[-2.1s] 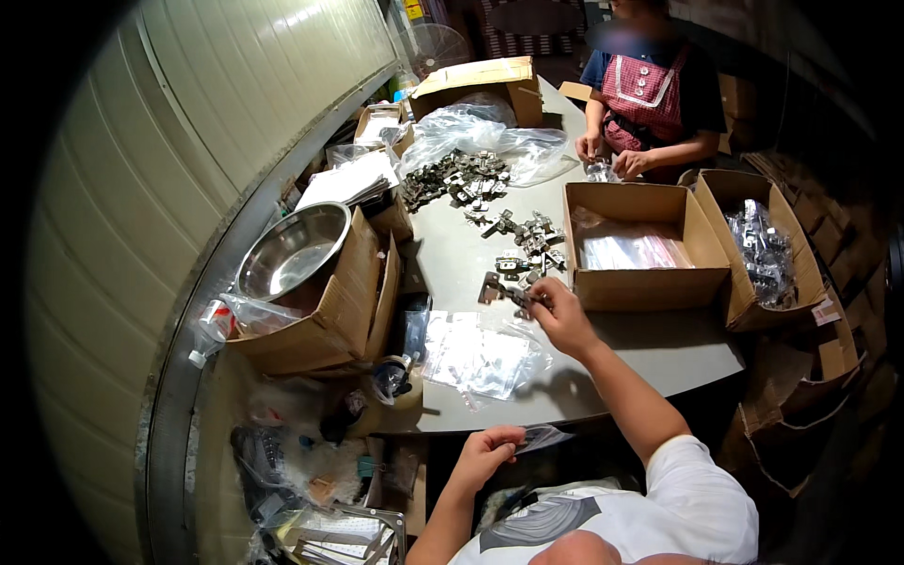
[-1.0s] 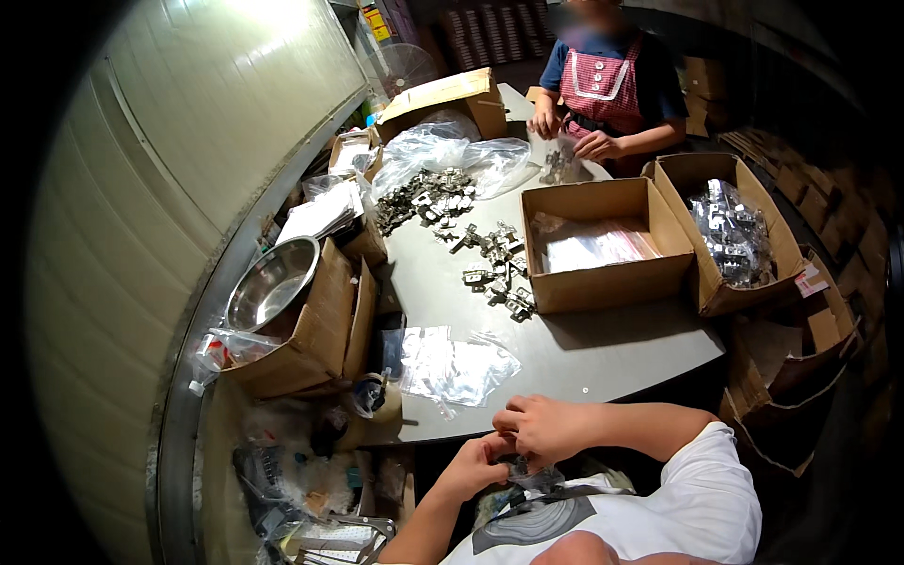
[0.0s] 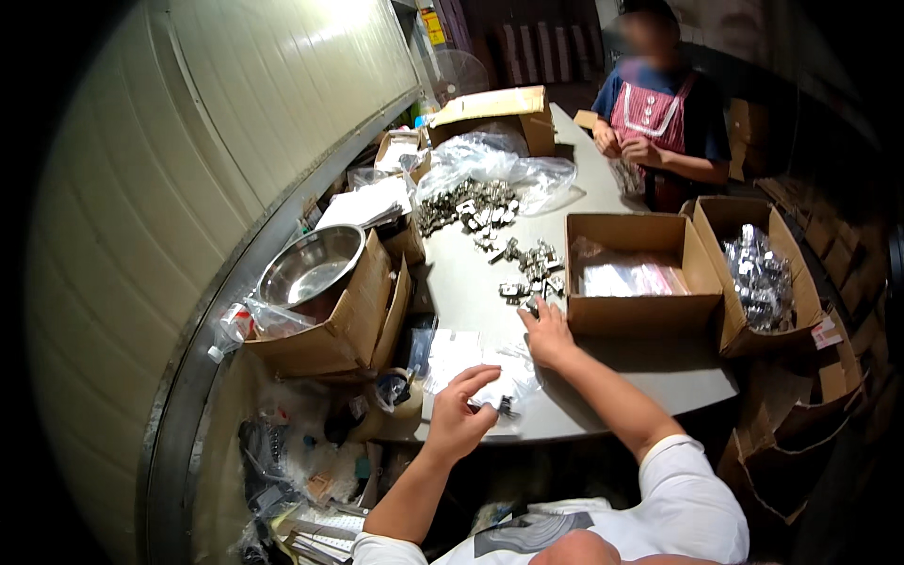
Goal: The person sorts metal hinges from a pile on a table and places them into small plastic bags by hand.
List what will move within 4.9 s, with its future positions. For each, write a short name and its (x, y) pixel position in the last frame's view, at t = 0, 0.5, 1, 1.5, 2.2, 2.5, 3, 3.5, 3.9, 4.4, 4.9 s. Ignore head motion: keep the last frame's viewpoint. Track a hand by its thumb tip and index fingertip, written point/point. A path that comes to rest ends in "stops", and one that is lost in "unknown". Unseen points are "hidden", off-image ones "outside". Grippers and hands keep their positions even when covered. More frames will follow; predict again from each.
small clear zip bag: (506, 384) (513, 376) (512, 372) (516, 373) (512, 381) (509, 388) (501, 387) (530, 415) (540, 422) (565, 443) (780, 260)
metal hinge: (497, 404) (502, 369) (502, 364) (507, 364) (497, 372) (494, 381) (501, 395) (529, 420) (533, 426) (563, 446) (776, 263)
metal hinge: (537, 305) (560, 367) (601, 398) (589, 416) (531, 399) (510, 388) (511, 391) (537, 417) (544, 424) (570, 444) (784, 264)
left hand: (485, 408)/(499, 374) (509, 409)/(512, 391) (513, 408)/(515, 389) (520, 407)/(522, 387) (517, 415)/(525, 380) (517, 442)/(518, 410) (474, 371)/(479, 361) (534, 399)/(517, 398) (504, 417)/(479, 432) (552, 433)/(534, 436) (470, 372)/(467, 370)
right hand: (531, 334)/(522, 313) (559, 382)/(552, 346) (625, 385)/(612, 367) (610, 445)/(607, 437) (540, 410)/(533, 403) (532, 414)/(522, 397) (525, 379)/(533, 373) (551, 402)/(552, 392) (586, 410)/(584, 405) (573, 442)/(572, 432) (738, 301)/(748, 281)

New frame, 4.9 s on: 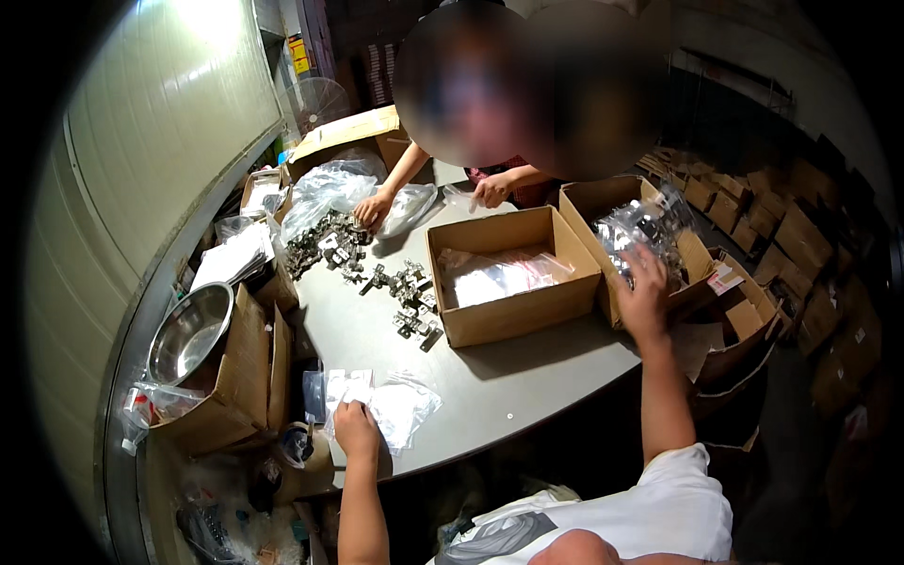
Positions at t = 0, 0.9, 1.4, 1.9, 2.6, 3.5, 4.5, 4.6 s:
small clear zip bag: (353, 395) (400, 455) (410, 482) (433, 491) (443, 460) (418, 410) (446, 417) (447, 418)
metal hinge: hidden (427, 338) (427, 338) (427, 338) (460, 400) (479, 404) (461, 401) (461, 399)
left hand: (365, 409)/(361, 408) (430, 460)/(436, 464) (461, 465)/(460, 467) (401, 459)/(396, 456) (408, 469)/(411, 440) (400, 421)/(401, 401) (444, 415)/(435, 388) (443, 413)/(433, 386)
right hand: (616, 275)/(623, 254) (445, 454)/(434, 446) (464, 461)/(458, 454) (465, 497)/(467, 485) (455, 371)/(453, 358) (503, 408)/(513, 405) (462, 403)/(478, 401) (461, 403)/(476, 401)

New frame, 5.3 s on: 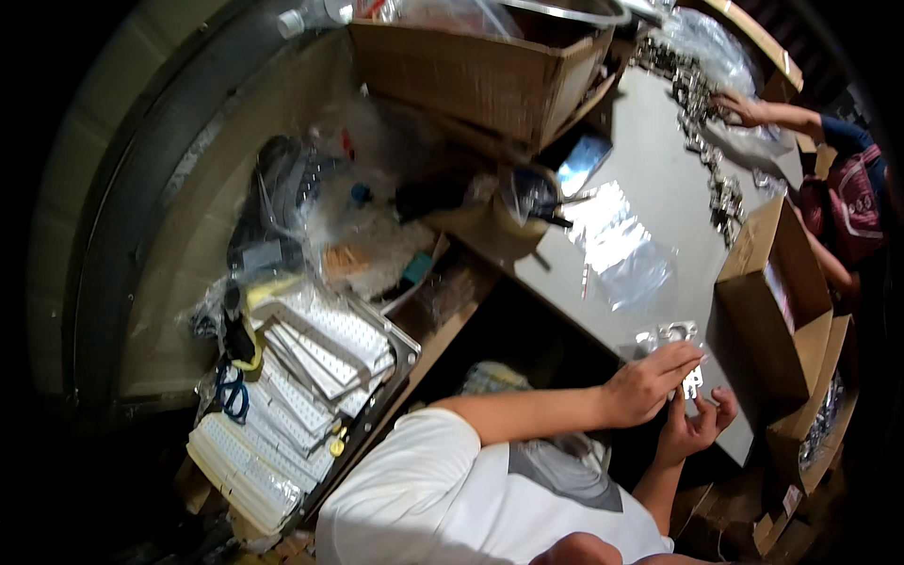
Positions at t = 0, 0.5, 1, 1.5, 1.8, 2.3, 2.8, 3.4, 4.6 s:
small clear zip bag: (670, 353) (669, 339) (670, 339) (670, 339) (664, 334) (659, 331) (663, 328) stops
metal hinge: (684, 356) (673, 333) (673, 332) (672, 332) (667, 325) (669, 323) (668, 313) (679, 319) (683, 323)
metal hinge: hidden hidden hidden hidden hidden hidden (739, 235) (723, 199) (714, 411)
left hand: (667, 380)/(696, 352) (658, 416)/(683, 401) (645, 407)/(661, 384) (646, 397)/(657, 378) (637, 383)/(655, 369) (635, 377)/(655, 362) (634, 363)/(651, 351) (648, 364)/(666, 351) (627, 355)/(662, 338)
right hand: (678, 388)/(690, 395) (672, 371)/(697, 368) (671, 394)/(678, 373) (672, 395)/(676, 388) (657, 381)/(665, 368) (657, 385)/(665, 369) (687, 336)/(687, 324) (725, 214)/(725, 200) (689, 438)/(694, 436)

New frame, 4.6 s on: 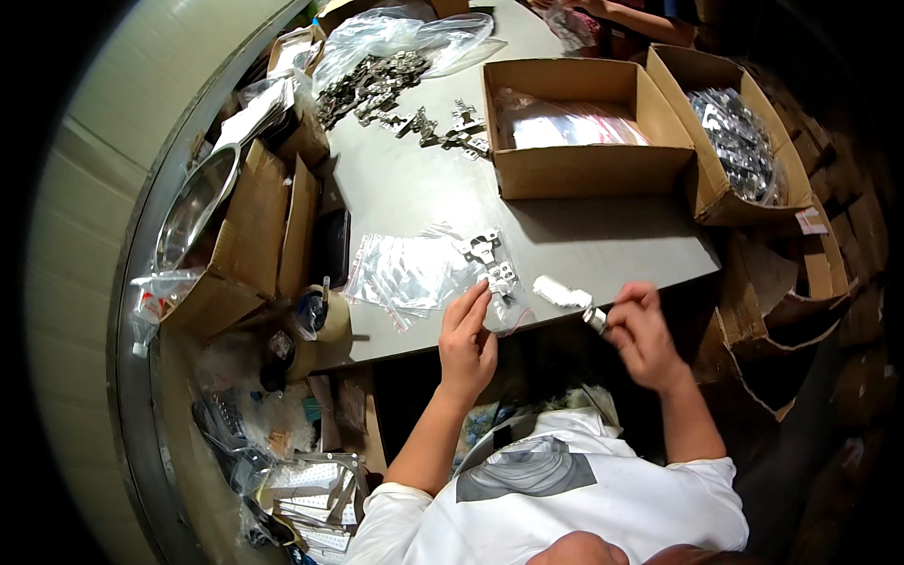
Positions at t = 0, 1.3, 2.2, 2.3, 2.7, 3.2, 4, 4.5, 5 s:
small clear zip bag: (492, 282) (508, 332) (569, 386) (560, 384) (557, 354) (798, 149) hidden hidden hidden
metal hinge: (492, 264) (504, 342) (536, 352) (539, 353) (551, 357) (789, 150) hidden hidden hidden
metal hinge: (571, 301) (507, 342) (544, 352) (548, 352) (562, 356) (799, 156) hidden hidden hidden
small clear zip bag: hidden hidden hidden hidden hidden hidden (459, 386) (493, 377) (488, 418)
left hand: (482, 331)/(489, 293) (470, 323)/(481, 298) (557, 373)/(516, 390) (557, 375)/(516, 392) (510, 357)/(468, 376) (464, 383)/(451, 375) (460, 389)/(454, 379) (470, 394)/(440, 364) (511, 419)/(528, 420)
right hand: (608, 329)/(608, 324) (545, 327)/(549, 306) (576, 375)/(575, 367) (581, 377)/(575, 371) (611, 347)/(612, 342) (827, 166)/(813, 155) (605, 337)/(606, 312) (538, 370)/(533, 348) (537, 423)/(507, 407)

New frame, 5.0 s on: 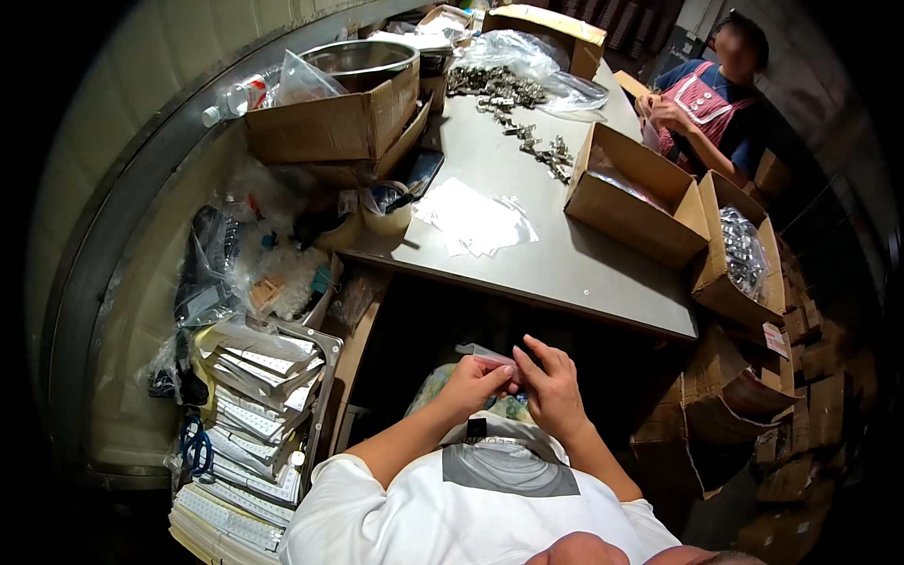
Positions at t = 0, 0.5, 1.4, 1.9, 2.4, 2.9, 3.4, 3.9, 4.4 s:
small clear zip bag: (490, 359) (521, 392) (441, 212) (496, 229) (516, 231) (500, 229) (517, 239) (505, 225) (514, 219)
metal hinge: hidden hidden (558, 166) (534, 202) (532, 246) (499, 222) (516, 234) (504, 217) (499, 205)
metal hinge: hidden hidden hidden (525, 136) (525, 136) (525, 136) (536, 152) (534, 255) (541, 241)
left hand: (511, 366)/(521, 378) (528, 399)/(519, 400) (419, 239)/(427, 211) (477, 248)/(480, 225) (513, 256)/(519, 227) (501, 268)/(509, 240) (514, 277)/(519, 270) (505, 268)/(510, 242) (503, 264)/(519, 228)
right hand: (529, 381)/(518, 349) (534, 389)/(531, 385) (552, 186)/(554, 175) (547, 213)/(557, 213) (536, 260)/(548, 255) (527, 212)/(535, 216) (538, 143)/(537, 151) (560, 282)/(564, 287) (556, 256)/(548, 256)

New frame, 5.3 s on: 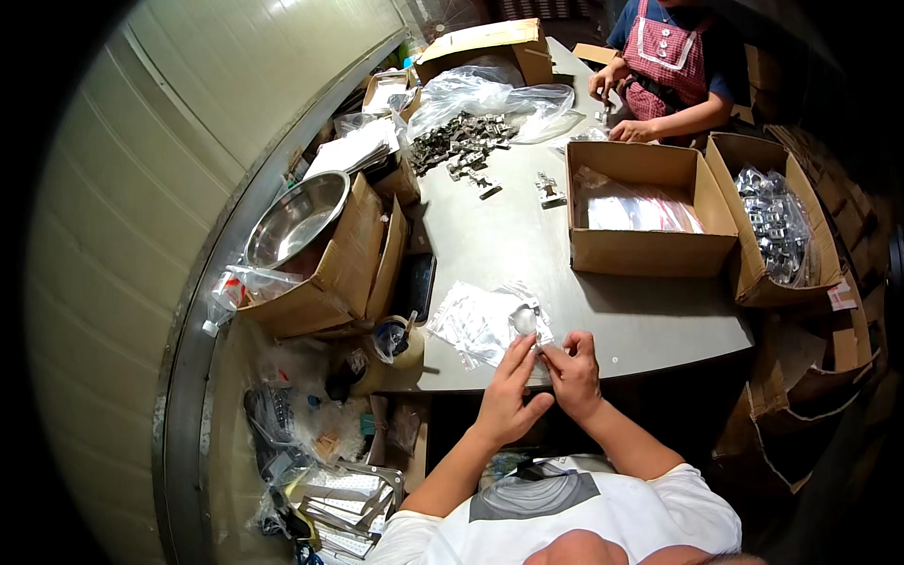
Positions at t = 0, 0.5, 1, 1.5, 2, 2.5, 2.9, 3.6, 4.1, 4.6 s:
small clear zip bag: (525, 331) (521, 334) (507, 330) (587, 376) (579, 375) (568, 395) (571, 410) (522, 401) (800, 238) hidden
metal hinge: (520, 319) (513, 327) (515, 339) (579, 390) (577, 381) (568, 399) (571, 413) (722, 311) (794, 237) hidden
metal hinge: (538, 349) (527, 339) (525, 343) (598, 396) (588, 391) (582, 402) (584, 417) (735, 319) (806, 245) hidden
small clear zip bag: hidden hidden hidden hidden hidden hidden hidden hidden (478, 311) (469, 293)
left hand: (556, 395)/(535, 349) (543, 401)/(543, 362) (481, 339)/(488, 329) (529, 350)/(517, 322) (543, 338)/(549, 338) (561, 384)/(558, 385) (562, 398)/(559, 398) (502, 383)/(502, 377) (505, 346)/(502, 334) (477, 317)/(476, 319)
right hand: (546, 360)/(544, 349) (534, 365)/(526, 345) (527, 336)/(533, 329) (564, 357)/(573, 349) (582, 352)/(585, 347) (584, 397)/(586, 382) (577, 408)/(579, 401) (585, 415)/(573, 409) (802, 264)/(802, 266) (532, 341)/(528, 319)

